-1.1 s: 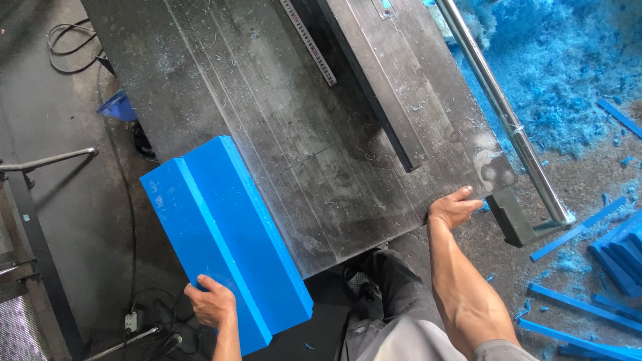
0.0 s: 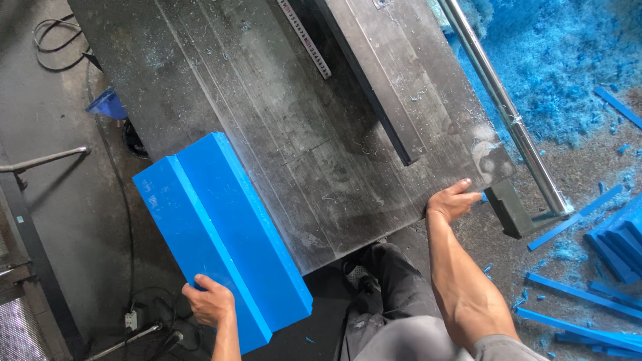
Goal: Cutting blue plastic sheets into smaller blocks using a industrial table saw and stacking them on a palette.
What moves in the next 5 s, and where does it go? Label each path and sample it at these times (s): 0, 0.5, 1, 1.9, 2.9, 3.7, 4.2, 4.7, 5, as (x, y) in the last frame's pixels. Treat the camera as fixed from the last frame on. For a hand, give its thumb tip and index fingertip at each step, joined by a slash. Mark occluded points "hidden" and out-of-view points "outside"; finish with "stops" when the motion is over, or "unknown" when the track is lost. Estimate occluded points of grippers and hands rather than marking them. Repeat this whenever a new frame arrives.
narrow blue plastic block: hidden hidden hidden hidden outside (359, 1) outside (371, 13) (374, 21)
right hand: (468, 178)/(469, 191) (468, 178)/(470, 190) (468, 179)/(470, 190) (468, 177)/(470, 190) (468, 181)/(481, 188) (351, 15)/(347, 1) (372, 34)/(364, 10) (388, 60)/(379, 40) (394, 71)/(384, 51)

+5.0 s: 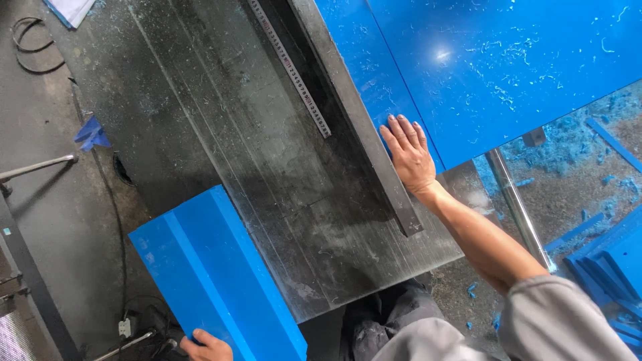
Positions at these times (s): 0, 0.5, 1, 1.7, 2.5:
narrow blue plastic block: (375, 75) (396, 109) (430, 187) outside (249, 267)
left hand: (196, 329)/(193, 333) (195, 328)/(189, 334) (196, 331)/(189, 337) (204, 321)/(192, 307) (196, 319)/(189, 300)
right hand: (393, 144)/(384, 125) (413, 183)/(402, 162) (423, 257)/(448, 222) outside (251, 359)/(263, 328)

